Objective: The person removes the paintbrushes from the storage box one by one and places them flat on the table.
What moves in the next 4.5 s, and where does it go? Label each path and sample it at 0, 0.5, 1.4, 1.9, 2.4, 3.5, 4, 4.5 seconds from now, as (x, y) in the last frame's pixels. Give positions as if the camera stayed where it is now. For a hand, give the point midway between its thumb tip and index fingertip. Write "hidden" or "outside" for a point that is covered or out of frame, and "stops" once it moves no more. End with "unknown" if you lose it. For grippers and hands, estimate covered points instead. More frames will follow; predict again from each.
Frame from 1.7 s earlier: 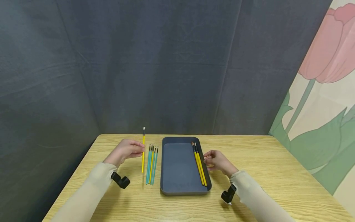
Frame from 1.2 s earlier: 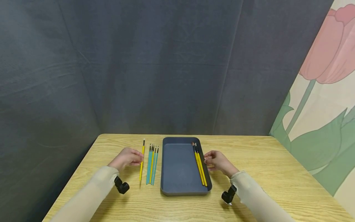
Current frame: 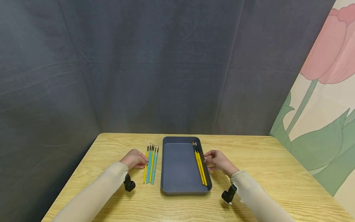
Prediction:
left hand: (152, 163) (152, 163) (153, 158) (165, 149) (182, 149) (203, 162) stops

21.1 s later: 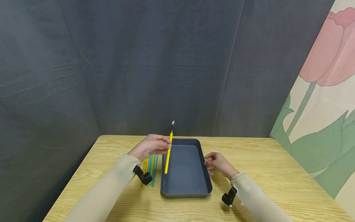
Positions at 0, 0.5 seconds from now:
thick yellow paintbrush with white bristles: (170, 148) (149, 149)
left hand: (175, 145) (154, 146)

